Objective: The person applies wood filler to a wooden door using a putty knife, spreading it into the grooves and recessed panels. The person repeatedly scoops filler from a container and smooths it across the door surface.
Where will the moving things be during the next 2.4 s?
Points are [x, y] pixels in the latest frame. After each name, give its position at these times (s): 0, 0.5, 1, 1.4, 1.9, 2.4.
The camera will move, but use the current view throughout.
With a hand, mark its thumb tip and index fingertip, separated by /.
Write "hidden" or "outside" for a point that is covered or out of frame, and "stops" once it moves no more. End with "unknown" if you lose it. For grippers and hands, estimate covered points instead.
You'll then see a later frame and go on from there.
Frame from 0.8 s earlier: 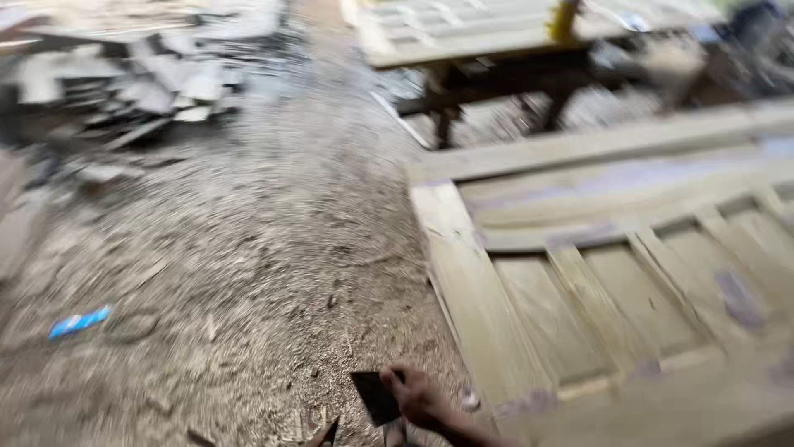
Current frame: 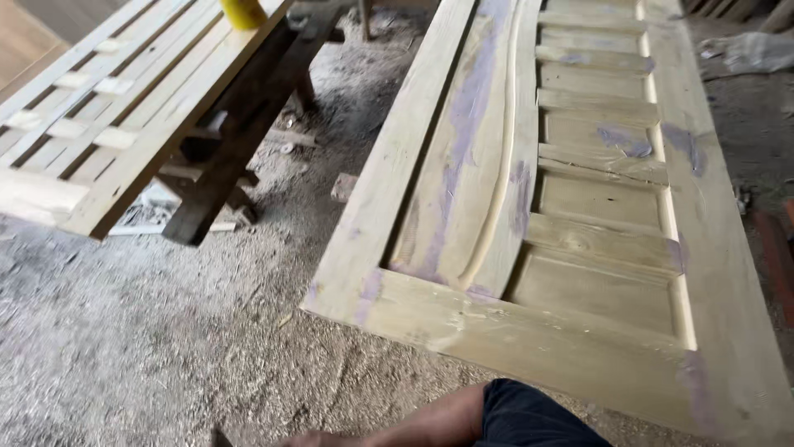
flat metal scraper blade: [220, 438] [181, 301] [203, 197] [248, 89] [265, 41] [311, 54]
flat metal scraper blade: [341, 436] [211, 348] [165, 222] [215, 123] [233, 34] [255, 21]
left hand: [291, 424]/[279, 409] [182, 332]/[178, 316] [166, 223]/[166, 214] [200, 141]/[209, 119] [228, 53]/[236, 24] [251, 23]/[258, 21]
right hand: [247, 437]/[250, 443] [189, 291]/[201, 302] [210, 197]/[212, 206] [255, 93]/[270, 86] [274, 50]/[260, 53] [314, 44]/[321, 48]

